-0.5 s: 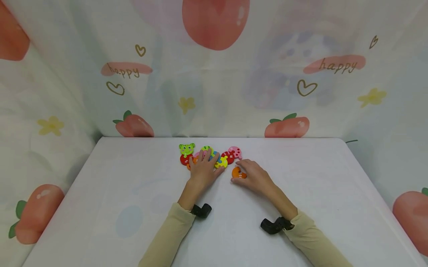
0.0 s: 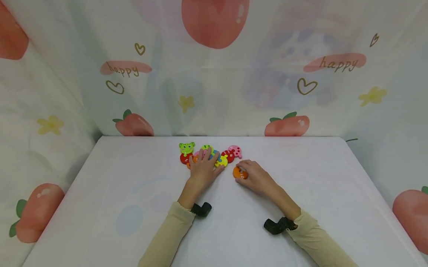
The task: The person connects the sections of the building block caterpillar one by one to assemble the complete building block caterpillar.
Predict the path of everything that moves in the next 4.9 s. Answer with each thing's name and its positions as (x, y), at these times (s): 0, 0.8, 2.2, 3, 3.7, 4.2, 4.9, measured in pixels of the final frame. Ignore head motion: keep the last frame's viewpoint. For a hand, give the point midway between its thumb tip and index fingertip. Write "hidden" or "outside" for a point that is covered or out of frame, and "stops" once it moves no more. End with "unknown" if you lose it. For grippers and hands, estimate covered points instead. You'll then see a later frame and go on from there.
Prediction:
multicolored building block caterpillar: (213, 156) (213, 156) (213, 156) (217, 157) (222, 158) stops
orange caterpillar tail block: (240, 173) (245, 168) (240, 154) (248, 159) (253, 162) stops
right hand: (244, 173) (245, 174) (245, 159) (252, 165) (256, 166) (257, 168) (258, 169)

